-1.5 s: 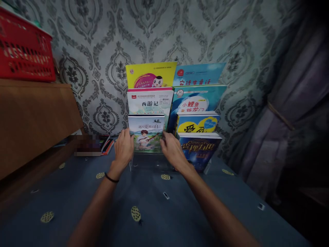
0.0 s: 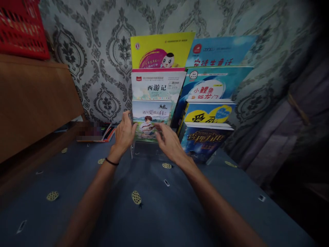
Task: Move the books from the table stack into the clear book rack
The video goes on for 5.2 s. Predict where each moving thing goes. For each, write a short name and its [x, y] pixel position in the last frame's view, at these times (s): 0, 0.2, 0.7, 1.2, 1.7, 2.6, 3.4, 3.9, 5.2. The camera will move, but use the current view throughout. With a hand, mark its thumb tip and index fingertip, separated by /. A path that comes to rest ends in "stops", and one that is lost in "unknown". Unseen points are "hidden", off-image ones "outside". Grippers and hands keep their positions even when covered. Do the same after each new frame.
red and black magazine with mask cover: [95, 131] [95, 131] [95, 131] [95, 131] [95, 131] [95, 131] [92, 142] [96, 166] [99, 241]
left hand: [135, 124]/[131, 113] [134, 123]/[130, 113] [134, 120]/[132, 124] [120, 124]/[122, 121] [105, 138]/[101, 134] [100, 136]/[99, 138] [88, 144]/[85, 140] [91, 170]/[84, 164] outside/[83, 226]
right hand: [157, 132]/[152, 127] [156, 134]/[151, 127] [159, 129]/[155, 125] [158, 129]/[154, 130] [114, 185]/[113, 189] [113, 188]/[112, 191] [113, 187]/[110, 189] [112, 192]/[105, 180] outside/[95, 238]

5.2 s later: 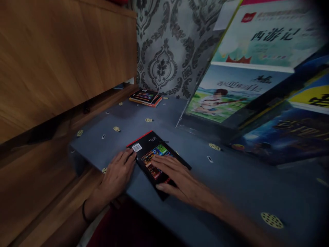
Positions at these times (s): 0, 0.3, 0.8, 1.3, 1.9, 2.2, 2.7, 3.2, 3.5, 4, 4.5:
red and black magazine with mask cover: [158, 162] [155, 161] [155, 154] [156, 154] [159, 153] [166, 158] [169, 162] [171, 162] [175, 165] [174, 164] [162, 166]
left hand: [133, 162]/[138, 153] [130, 165]/[136, 156] [131, 163]/[136, 158] [131, 160]/[137, 153] [134, 156]/[137, 153] [144, 146]/[143, 145] [153, 142]/[156, 139] [175, 160]/[180, 155] [184, 173]/[193, 168] [176, 174]/[188, 181] [145, 152]/[149, 146]
right hand: [155, 187]/[148, 162] [121, 171]/[121, 149] [124, 168]/[123, 148] [133, 159]/[132, 143] [154, 133]/[147, 129] [159, 126]/[150, 127] [160, 125]/[153, 131] [159, 126]/[156, 133] [159, 127]/[154, 131] [160, 127]/[161, 137] [156, 132]/[151, 134]

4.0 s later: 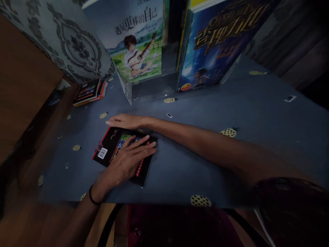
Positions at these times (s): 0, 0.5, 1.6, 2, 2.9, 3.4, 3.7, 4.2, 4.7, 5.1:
red and black magazine with mask cover: [126, 154] [127, 157] [119, 160] [120, 158] [126, 161] [128, 161] stops
left hand: [142, 154]/[157, 152] [108, 155]/[111, 145] [119, 182]/[120, 158] [118, 181]/[122, 164] [115, 133]/[116, 135] [124, 133]/[133, 125] [121, 128]/[130, 123] [127, 132]/[136, 126] [132, 138]/[146, 129] [138, 144]/[156, 136]
right hand: [103, 122]/[114, 129] [105, 129]/[107, 132] [149, 172]/[133, 151] [150, 175]/[135, 150] [137, 146]/[142, 141] [156, 138]/[146, 133] [157, 137]/[148, 136] [158, 133]/[152, 134] [159, 130]/[154, 131] [162, 127]/[155, 127]

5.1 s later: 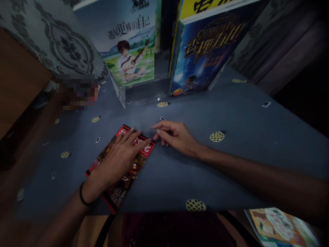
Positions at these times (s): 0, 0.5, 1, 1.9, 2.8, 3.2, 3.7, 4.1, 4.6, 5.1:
red and black magazine with mask cover: [122, 166] [121, 164] [120, 163] [110, 180] [115, 175] [120, 173] [117, 175] [114, 164] [102, 138] [111, 129]
left hand: [132, 149]/[150, 141] [135, 154]/[154, 145] [119, 187]/[140, 177] [97, 245]/[109, 230] [92, 173]/[96, 169] [113, 144]/[110, 151] [109, 145]/[111, 150] [94, 142]/[102, 144] [57, 130]/[87, 120] [80, 124]/[101, 118]
right hand: [156, 132]/[149, 131] [154, 138]/[146, 136] [149, 146]/[143, 144] [132, 186]/[131, 179] [115, 236]/[102, 228] [118, 232]/[103, 227] [112, 239]/[109, 238] [129, 183]/[122, 179] [116, 139]/[126, 125] [128, 128]/[129, 124]

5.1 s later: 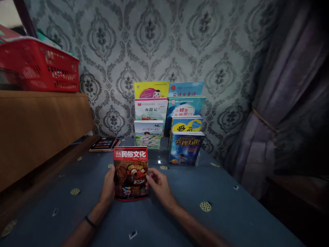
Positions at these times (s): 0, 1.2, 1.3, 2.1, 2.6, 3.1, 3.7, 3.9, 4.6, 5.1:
red and black magazine with mask cover: [131, 174] [150, 122] [151, 121] [149, 126] [152, 127] [150, 133] stops
left hand: [116, 164]/[123, 164] [134, 120]/[134, 128] [136, 118]/[135, 127] [135, 125]/[135, 129] [137, 126]/[139, 129] [137, 131]/[137, 133] [137, 131]/[137, 131] [137, 131]/[137, 131] [136, 133]/[137, 134] [124, 150]/[125, 151]
right hand: [144, 175]/[143, 173] [165, 130]/[162, 128] [165, 129]/[163, 127] [159, 135]/[159, 131] [162, 136]/[160, 131] [160, 141]/[159, 140] [159, 142]/[158, 140] [159, 143]/[158, 141] [159, 144]/[157, 140] [154, 157]/[153, 146]

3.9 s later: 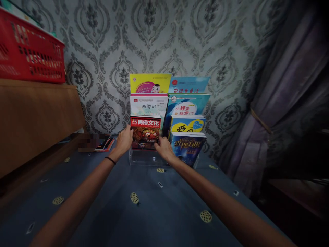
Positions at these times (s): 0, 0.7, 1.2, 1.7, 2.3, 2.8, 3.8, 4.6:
black magazine with orange trim: [96, 143] [96, 143] [96, 143] [96, 143] [95, 143] [101, 155] [120, 198] [119, 199]
left hand: [131, 131]/[131, 131] [131, 132]/[131, 134] [117, 151]/[118, 152] [107, 156]/[108, 156] [101, 148]/[101, 146] unknown
right hand: [156, 143]/[154, 141] [155, 145]/[154, 140] [150, 159]/[149, 147] [145, 177]/[140, 170] [143, 178]/[139, 177] [143, 178]/[138, 177] [130, 180]/[124, 179] [129, 186]/[123, 182]

